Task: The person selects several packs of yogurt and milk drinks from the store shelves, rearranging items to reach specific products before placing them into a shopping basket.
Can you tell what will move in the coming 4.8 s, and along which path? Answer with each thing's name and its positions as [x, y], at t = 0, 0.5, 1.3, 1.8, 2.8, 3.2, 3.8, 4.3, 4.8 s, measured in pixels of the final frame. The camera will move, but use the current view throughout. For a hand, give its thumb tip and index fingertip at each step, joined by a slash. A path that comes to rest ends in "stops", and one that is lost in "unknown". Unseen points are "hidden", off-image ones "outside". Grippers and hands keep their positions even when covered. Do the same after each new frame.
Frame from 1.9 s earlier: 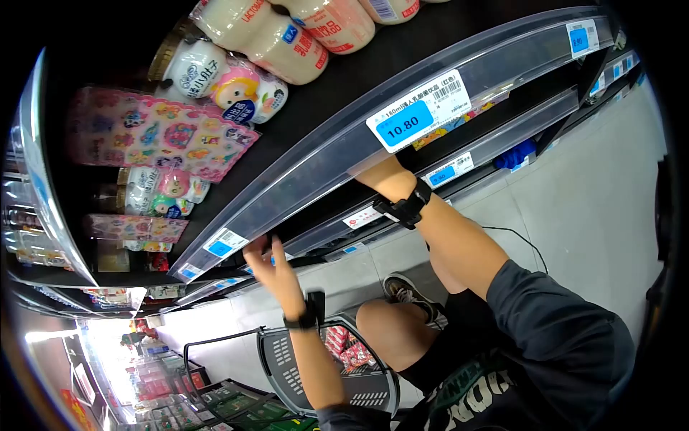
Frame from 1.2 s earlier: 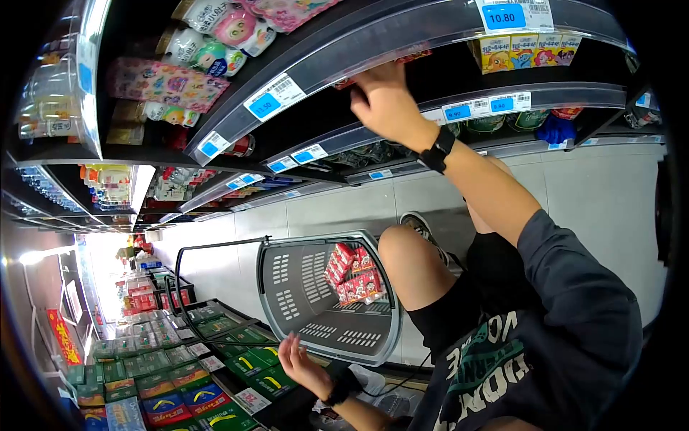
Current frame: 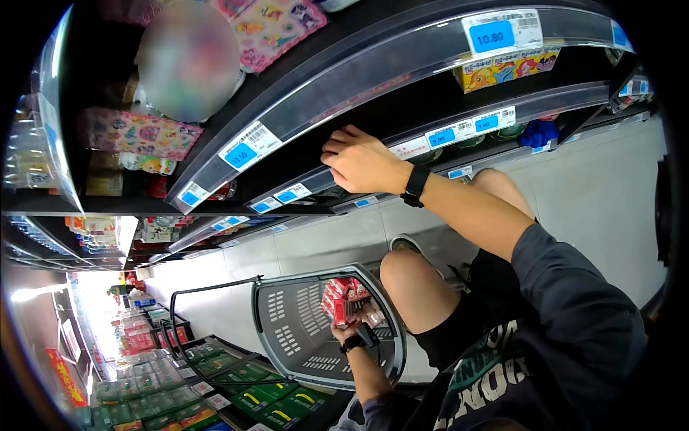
red milk carton multipack: [340, 310] [307, 329] [308, 185] [369, 114] [365, 109] [379, 106] [371, 107] [351, 116] [342, 122]
left hand: [332, 314]/[340, 316] [309, 348]/[319, 346] [346, 317]/[348, 306] [342, 316]/[348, 310] [348, 313]/[353, 308] [351, 311]/[357, 305] [343, 326]/[348, 321] [325, 299]/[330, 292] [356, 281]/[363, 284]
right hand: [338, 169]/[333, 160] [316, 293]/[314, 269] [328, 201]/[318, 168] [376, 120]/[387, 104] [365, 105]/[355, 93] [359, 106]/[344, 88] [363, 96]/[354, 84] [366, 98]/[348, 78] [369, 104]/[348, 86]

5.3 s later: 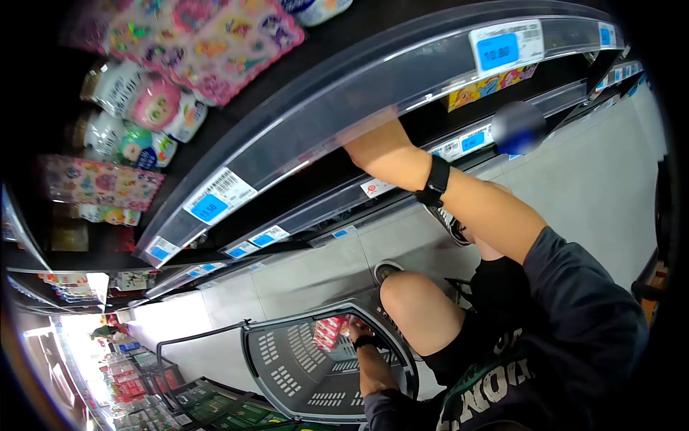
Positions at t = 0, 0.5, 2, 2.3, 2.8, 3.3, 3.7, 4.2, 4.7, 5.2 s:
red milk carton multipack: [347, 325] [342, 349] [358, 150] [384, 134] [363, 142] [337, 143] [330, 146] [326, 150] [341, 144] [359, 138]
red milk carton multipack: [327, 333] [327, 333] [327, 333] [327, 333] [327, 333] [327, 333] [327, 333] [323, 336] [325, 346] [322, 397]
left hand: [354, 313]/[358, 316] [326, 347]/[320, 351] [326, 268]/[302, 227] [318, 350]/[308, 322] [306, 398]/[303, 387] [283, 371]/[281, 361] [322, 333]/[327, 326] [327, 321]/[333, 323] [314, 347]/[321, 339] [329, 418]/[312, 398]
right hand: [347, 133]/[329, 117] [324, 228]/[310, 210] [384, 141]/[366, 126] [344, 163]/[326, 141] [339, 151]/[318, 126] [336, 132]/[313, 117] [334, 141]/[313, 118] [324, 141]/[318, 119] [335, 137]/[307, 117] [322, 351]/[295, 317]

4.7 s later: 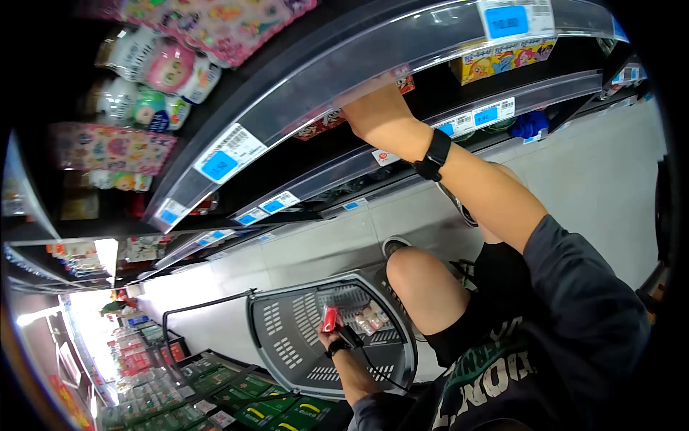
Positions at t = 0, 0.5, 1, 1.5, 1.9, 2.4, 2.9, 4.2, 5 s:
red milk carton multipack: [329, 318] [313, 349] [327, 305] [311, 297] [332, 308] [328, 297] [354, 197] [314, 135] [328, 144]
left hand: [319, 319]/[326, 311] [328, 390]/[313, 368] [327, 353]/[317, 359] [340, 318]/[329, 300] [331, 359]/[323, 329] [355, 343]/[303, 330] [337, 254]/[308, 228] [334, 137]/[324, 114] [316, 148]/[302, 139]
right hand: [347, 102]/[320, 82] [325, 317]/[300, 282] [321, 263]/[313, 269] [332, 307]/[336, 276] [362, 333]/[355, 333] [344, 324]/[310, 306] [343, 251]/[317, 240] [346, 117]/[320, 143] [330, 151]/[332, 143]

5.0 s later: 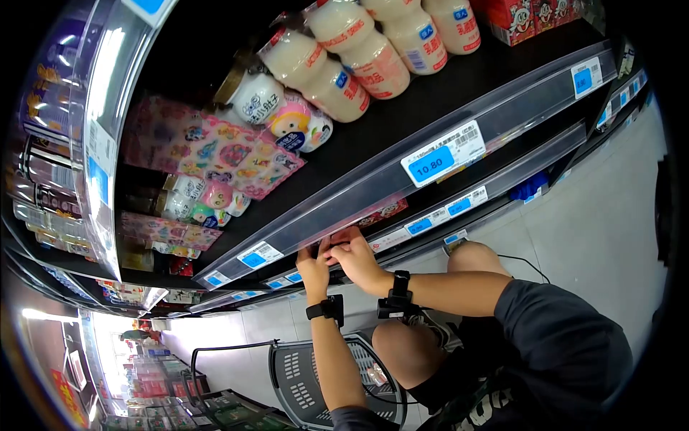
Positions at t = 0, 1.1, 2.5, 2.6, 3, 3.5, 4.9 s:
left hand: [326, 237]/[316, 230] [324, 230]/[315, 223] [384, 405]/[385, 405] stops
right hand: [333, 243]/[336, 236] [339, 242]/[336, 227] [395, 343]/[369, 345] [410, 416]/[385, 416] unknown

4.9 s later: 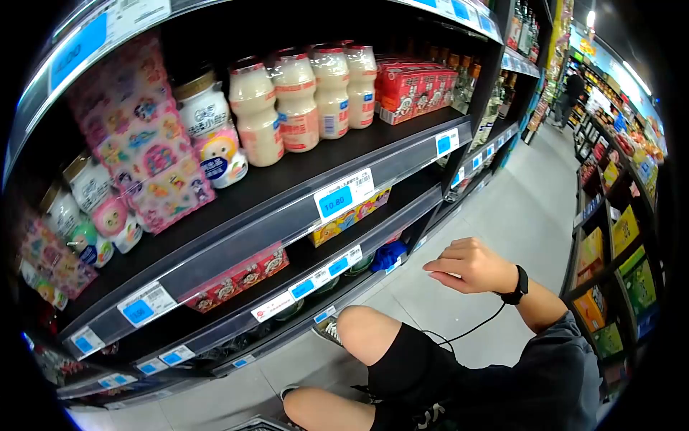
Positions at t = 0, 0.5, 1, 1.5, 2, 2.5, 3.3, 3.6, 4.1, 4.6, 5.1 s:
four-pack of yogurt drink bottles: hidden hidden outside outside outside outside [402, 424] [386, 425] outside [165, 415] [113, 348]

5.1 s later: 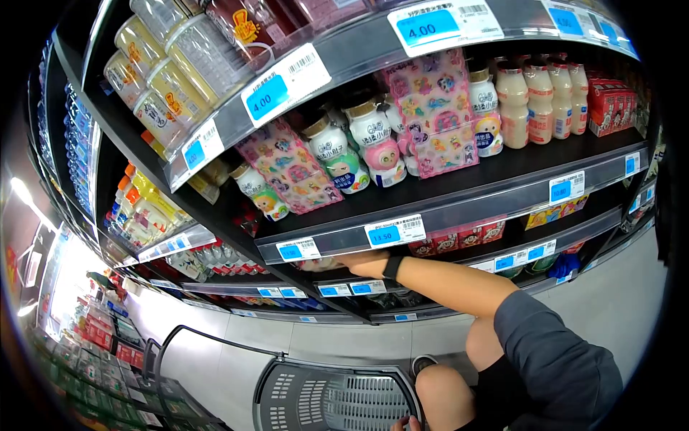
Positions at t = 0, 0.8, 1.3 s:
four-pack of yogurt drink bottles: [323, 262] [321, 260] [386, 278]
right hand: [325, 247]/[319, 246] [337, 262]/[336, 245] [498, 118]/[495, 71]

